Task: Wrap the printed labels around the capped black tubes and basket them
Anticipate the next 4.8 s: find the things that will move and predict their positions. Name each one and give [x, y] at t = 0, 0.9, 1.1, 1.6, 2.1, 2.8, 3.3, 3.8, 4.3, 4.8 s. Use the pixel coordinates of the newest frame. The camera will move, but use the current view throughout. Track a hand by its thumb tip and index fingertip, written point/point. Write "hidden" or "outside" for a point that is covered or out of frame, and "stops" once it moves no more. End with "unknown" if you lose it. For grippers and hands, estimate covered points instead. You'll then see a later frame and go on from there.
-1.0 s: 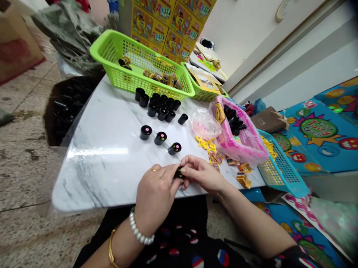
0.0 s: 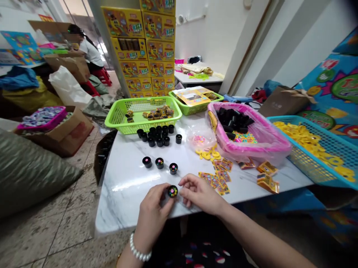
black tube with colorful beads: [173, 191] [163, 178] stops
black tube with colorful beads: [179, 138] [179, 138] [179, 138] [179, 139] [185, 191] [183, 194] [185, 196] stops
left hand: [171, 197]/[172, 189] [149, 178]/[140, 166] [149, 164]/[144, 155] [148, 159]/[143, 150] [181, 205]/[179, 188] [180, 199]/[180, 190] stops
right hand: [177, 193]/[180, 188] [224, 173]/[221, 173] [219, 165]/[216, 164] [179, 141]/[179, 134] [184, 195]/[186, 186] [203, 140]/[203, 140] [191, 184]/[190, 185] [185, 194]/[182, 196] [181, 192]/[183, 191] [182, 189]/[185, 182]

